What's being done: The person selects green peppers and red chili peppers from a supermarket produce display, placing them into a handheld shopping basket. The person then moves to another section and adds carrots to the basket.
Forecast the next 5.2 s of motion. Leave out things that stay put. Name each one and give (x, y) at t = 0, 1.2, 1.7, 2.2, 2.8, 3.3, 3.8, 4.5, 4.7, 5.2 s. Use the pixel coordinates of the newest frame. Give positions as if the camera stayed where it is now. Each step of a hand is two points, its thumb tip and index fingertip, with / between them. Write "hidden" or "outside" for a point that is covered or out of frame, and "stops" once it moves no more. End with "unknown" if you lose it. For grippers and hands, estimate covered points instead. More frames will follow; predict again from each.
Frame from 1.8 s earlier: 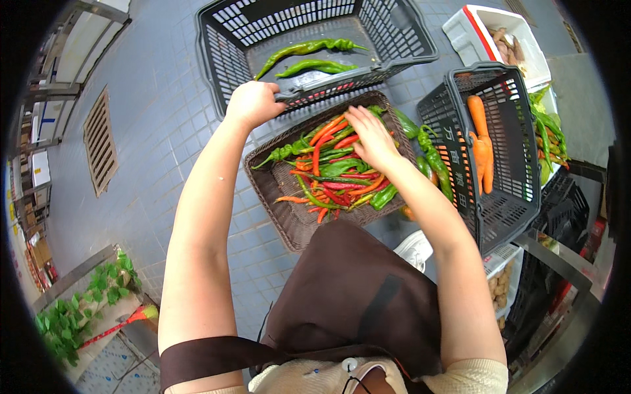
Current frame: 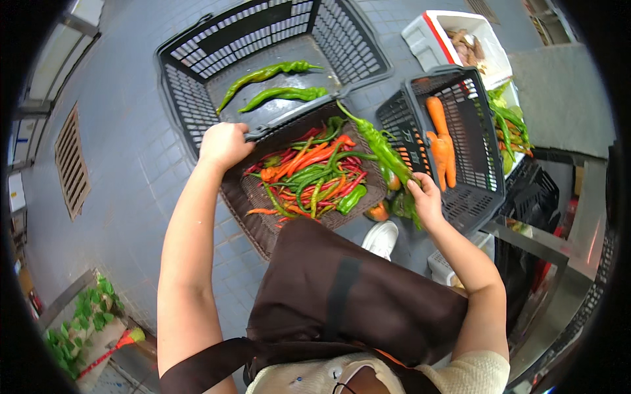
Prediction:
dark grey shopping basket: (271, 69) (270, 81) (267, 83) (264, 80) (262, 83) (268, 72) (277, 61) (288, 55) (307, 50) (299, 47)
long wrinkled green pepper: (380, 148) (407, 185) stops
slender light green chili: hidden (345, 138) (381, 160) stops
bunch of green and yellow-orange peppers: (511, 126) (511, 126) (511, 126) (511, 126) (511, 126) (511, 126) (511, 126) (493, 115) (493, 119) (489, 119)
left hand: (248, 145)/(243, 137) (246, 144)/(241, 136) (246, 144)/(241, 136) (249, 143)/(244, 136) (249, 143)/(243, 137) (248, 146)/(241, 138) (234, 146)/(229, 140) (314, 108)/(312, 96) (312, 114)/(318, 102) (314, 115)/(317, 102)
right hand: (407, 181)/(407, 176) (342, 146)/(339, 138) (317, 180)/(310, 167) (303, 182)/(303, 168) (311, 139)/(314, 131) (328, 128)/(328, 116) (481, 127)/(491, 118) (512, 127)/(508, 113) (507, 146)/(515, 114) (508, 142)/(514, 128)

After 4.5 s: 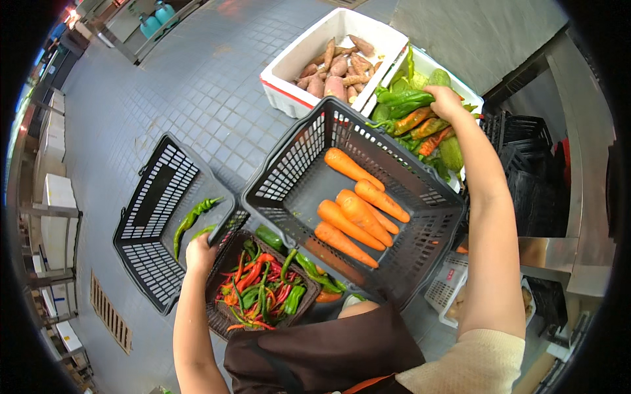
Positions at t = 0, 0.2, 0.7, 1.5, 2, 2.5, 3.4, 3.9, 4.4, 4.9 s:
dark grey shopping basket: (175, 222) (183, 209) (178, 210) (182, 224) (182, 221) (184, 220) (180, 222) (181, 231) (170, 232) (181, 242)
bunch of green and yellow-orange peppers: (409, 110) (414, 114) (413, 116) (182, 183) (204, 239) stops
bunch of green peppers with a red-orange one: (429, 146) (429, 146) (429, 146) (429, 146) (429, 146) (425, 126) (445, 90) (173, 183) (190, 234) (190, 234)
left hand: (217, 247)/(213, 236) (215, 255)/(216, 242) (218, 254)/(217, 241) (242, 250)/(236, 246) (232, 262)/(229, 250) (226, 264)/(225, 252) (232, 257)/(227, 247) (245, 250)/(239, 248) (223, 252)/(208, 231) (223, 295)/(219, 289)
right hand: (438, 106)/(424, 93) (447, 132)/(432, 87) (446, 127)/(443, 104) (204, 190)/(190, 163) (412, 141)/(411, 97) (446, 142)/(422, 92) (474, 102)/(473, 85) (184, 195)/(172, 161) (282, 240)/(278, 223) (253, 269)/(238, 255)

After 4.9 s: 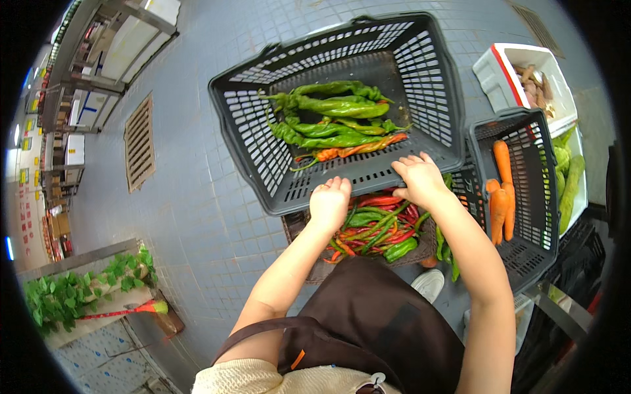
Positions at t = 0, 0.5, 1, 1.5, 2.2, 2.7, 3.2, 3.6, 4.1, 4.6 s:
long orange-red pepper: (380, 201) (380, 201) (359, 202) (394, 210) (440, 209) (405, 211) stops
slender dark green chili: hidden hidden (368, 228) (368, 228) (368, 228) (368, 228) (354, 209) (377, 198) (372, 196) (372, 196)
short plump green pepper: (365, 218) (365, 218) (365, 218) (365, 218) (365, 218) (365, 218) (365, 218) (365, 218) (362, 219) (393, 233)
left hand: (340, 194)/(341, 185) (338, 182)/(336, 180) (341, 172)/(331, 164) (347, 170)/(335, 164) (345, 172)/(334, 163) (340, 168)/(327, 161) (343, 161)/(330, 155) stops
right hand: (402, 188)/(398, 165) (403, 167)/(393, 152) (394, 201)/(389, 186) (428, 214)/(424, 206) (472, 219)/(461, 227) (454, 268)/(469, 242) (380, 217)/(384, 204) (407, 197)/(403, 185) (375, 227)/(371, 212) (411, 236)/(404, 225)

